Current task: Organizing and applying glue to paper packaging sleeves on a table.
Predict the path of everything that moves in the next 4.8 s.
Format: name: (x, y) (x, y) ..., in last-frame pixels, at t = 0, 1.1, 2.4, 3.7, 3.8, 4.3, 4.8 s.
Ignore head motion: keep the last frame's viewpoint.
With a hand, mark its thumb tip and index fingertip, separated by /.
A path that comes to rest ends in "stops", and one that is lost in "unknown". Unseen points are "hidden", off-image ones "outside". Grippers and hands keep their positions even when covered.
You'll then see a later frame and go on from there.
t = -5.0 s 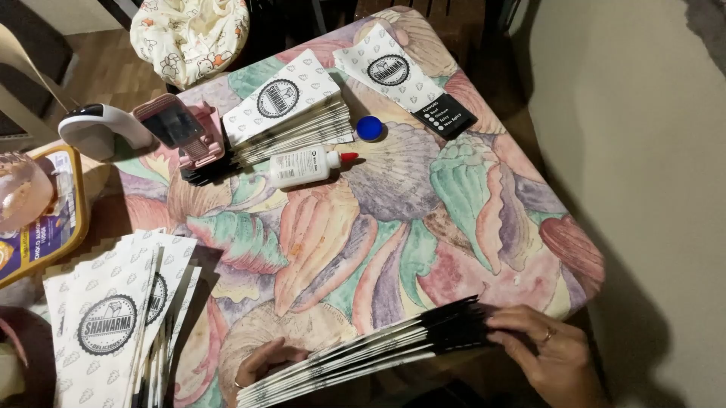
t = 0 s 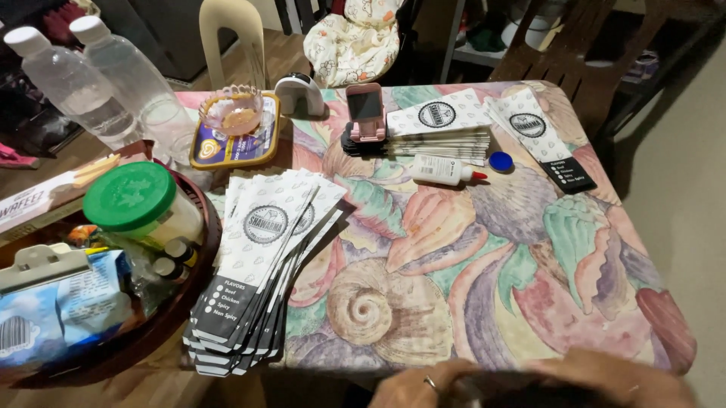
bundle of shawarma paper sleeves: hidden (490, 297) (369, 262) (381, 278) stops
black and white shawarma sleeve: hidden hidden (415, 269) (474, 273) (474, 275) (473, 274) (559, 272)
left hand: (459, 397)/(476, 368) (314, 295)/(311, 269) (406, 322)/(384, 284) (487, 359)/(484, 353) (482, 357)/(484, 351) (471, 372)/(481, 354) (463, 357)/(477, 317)
right hand: (522, 364)/(537, 366) (573, 298)/(571, 280) (425, 366)/(415, 339) (498, 364)/(503, 362) (499, 362)/(505, 360) (492, 361)/(484, 339) (588, 355)/(578, 334)

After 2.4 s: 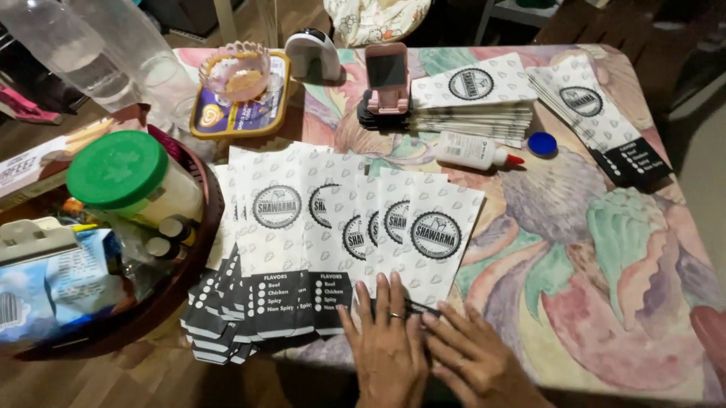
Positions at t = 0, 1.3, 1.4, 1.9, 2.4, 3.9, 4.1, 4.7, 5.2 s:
bundle of shawarma paper sleeves: (380, 249) (393, 267) stops
black and white shawarma sleeve: (431, 261) (500, 273) (499, 275) (498, 274) (601, 278) (610, 278) (610, 278) (673, 293) (710, 290)
black and white shawarma sleeve: hidden hidden hidden hidden (474, 270) (503, 275) (505, 275) (574, 284) (619, 279)
left hand: (416, 318)/(395, 276) (505, 371)/(503, 364) (500, 367)/(502, 362) (485, 383)/(499, 365) (477, 359)/(498, 321) (494, 372)/(516, 365) (504, 367)/(523, 355) (586, 399)/(610, 359) (658, 403)/(675, 357)
right hand: (434, 367)/(425, 338) (518, 376)/(524, 376) (519, 375)/(526, 374) (511, 372)/(504, 349) (624, 376)/(616, 352) (536, 378)/(538, 376) (560, 378)/(550, 371) (694, 394)/(689, 372) outside

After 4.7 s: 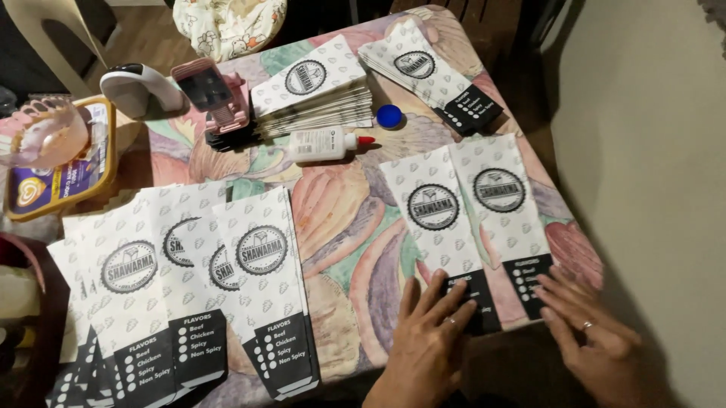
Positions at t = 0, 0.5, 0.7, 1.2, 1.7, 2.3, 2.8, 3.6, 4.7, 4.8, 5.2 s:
bundle of shawarma paper sleeves: (265, 286) (265, 286) (265, 286) (265, 286) (290, 278) hidden hidden hidden hidden hidden hidden
black and white shawarma sleeve: (508, 224) (533, 212) stops
black and white shawarma sleeve: (444, 240) (477, 223) (476, 224) (487, 225) stops
black and white shawarma sleeve: hidden hidden hidden hidden (317, 266) (380, 250) (380, 255) (378, 253) (442, 235) stops
black and white shawarma sleeve: hidden hidden hidden hidden (287, 281) (303, 277) (306, 273) (306, 273) (306, 273) (306, 273) (354, 259)
left hand: (465, 348)/(475, 304) (524, 328)/(525, 282) (523, 327)/(529, 281) (517, 339)/(521, 293) (340, 350)/(326, 303) (328, 344)/(326, 304) (407, 360)/(401, 348) (386, 355)/(401, 324) (469, 339)/(474, 299) (453, 350)/(453, 305) (369, 346)/(372, 308)
right hand: (544, 310)/(534, 292) (577, 290)/(567, 270) (578, 291)/(568, 270) (585, 293)/(570, 270) (522, 333)/(499, 305) (419, 361)/(409, 333) (423, 362)/(416, 343) (436, 335)/(426, 333) (522, 314)/(524, 298) (524, 313)/(527, 298) (468, 342)/(468, 320)

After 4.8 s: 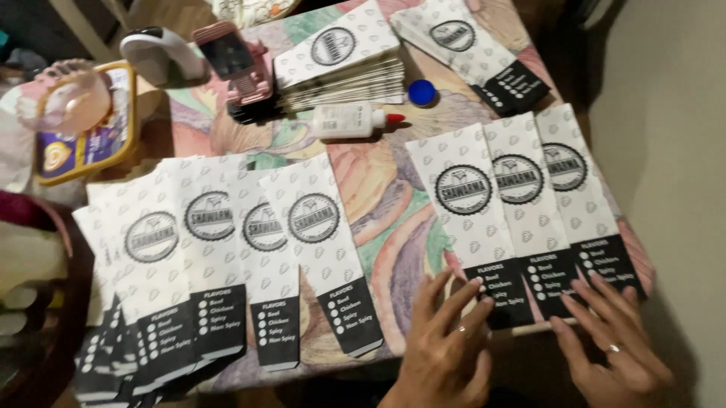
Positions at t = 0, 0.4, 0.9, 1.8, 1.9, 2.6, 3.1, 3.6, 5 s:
black and white shawarma sleeve: (328, 253) (376, 244) (374, 248) (377, 245) (382, 243) (423, 237) stops
black and white shawarma sleeve: (270, 264) (270, 264) (270, 264) (270, 264) (270, 264) (270, 264) (314, 251) (368, 249) (364, 248)
left hand: (479, 348)/(483, 302) (388, 336)/(393, 297) (396, 361)/(392, 344) (378, 359)/(394, 321) (389, 357)/(402, 316) (428, 351)/(433, 314) (339, 337)/(329, 289) (401, 318)/(388, 295) (379, 339)/(384, 328)
right hand: (558, 314)/(564, 299) (493, 340)/(496, 317) (406, 359)/(403, 341) (439, 337)/(424, 327) (465, 332)/(458, 316) (497, 326)/(497, 306) (444, 334)/(435, 315) (447, 334)/(437, 313) (409, 335)/(408, 333)

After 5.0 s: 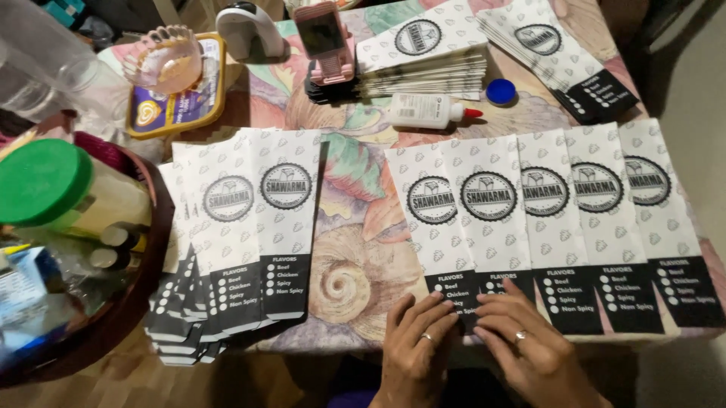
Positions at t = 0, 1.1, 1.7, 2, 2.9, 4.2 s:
black and white shawarma sleeve: (286, 222) (389, 237) (391, 243) stops
black and white shawarma sleeve: hidden hidden hidden hidden (231, 236) (334, 256)
left hand: (452, 327)/(456, 319) (393, 308)/(394, 277) (409, 347)/(404, 336) (399, 343)/(400, 335) (396, 333)/(403, 327) (374, 315)/(376, 284)
right hand: (478, 330)/(479, 327) (479, 338)/(461, 317) (424, 355)/(422, 336) (421, 348)/(422, 337) (429, 336)/(425, 330) (430, 335)/(414, 327)

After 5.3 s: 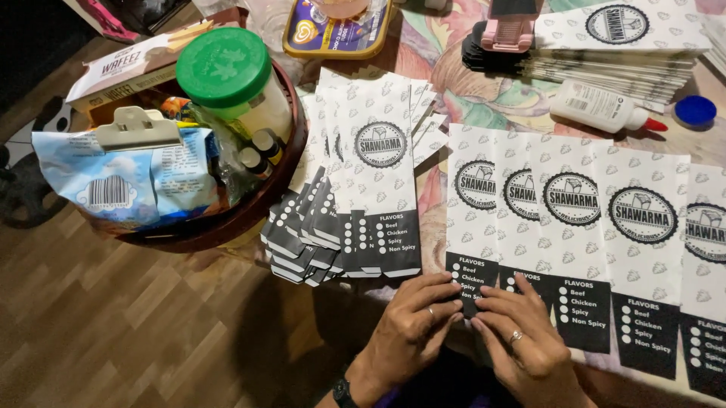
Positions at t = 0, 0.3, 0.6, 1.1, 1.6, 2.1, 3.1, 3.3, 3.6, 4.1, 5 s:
loose pile of shawarma paper sleeves: (357, 181) (357, 181) (356, 179) (352, 169) (348, 168) (348, 168) (348, 168) (348, 168) (348, 168) (348, 168) (355, 163)
left hand: (461, 316)/(460, 307) (444, 309)/(463, 295) (435, 256)/(420, 225) (344, 204)/(344, 208) (412, 279)/(432, 245) (416, 283)/(421, 266) (407, 297)/(400, 294) (405, 297)/(402, 288) (400, 282)/(397, 283) (390, 292)/(398, 274) (364, 210)/(356, 215)
right hand: (475, 324)/(480, 321) (482, 321)/(483, 317) (481, 323)/(480, 314) (483, 321)/(482, 315) (488, 323)/(477, 312) (484, 325)/(468, 312) (423, 303)/(426, 301) (422, 301)/(426, 299) (422, 298)/(427, 297) (424, 300)/(429, 300) (426, 309)/(430, 302)

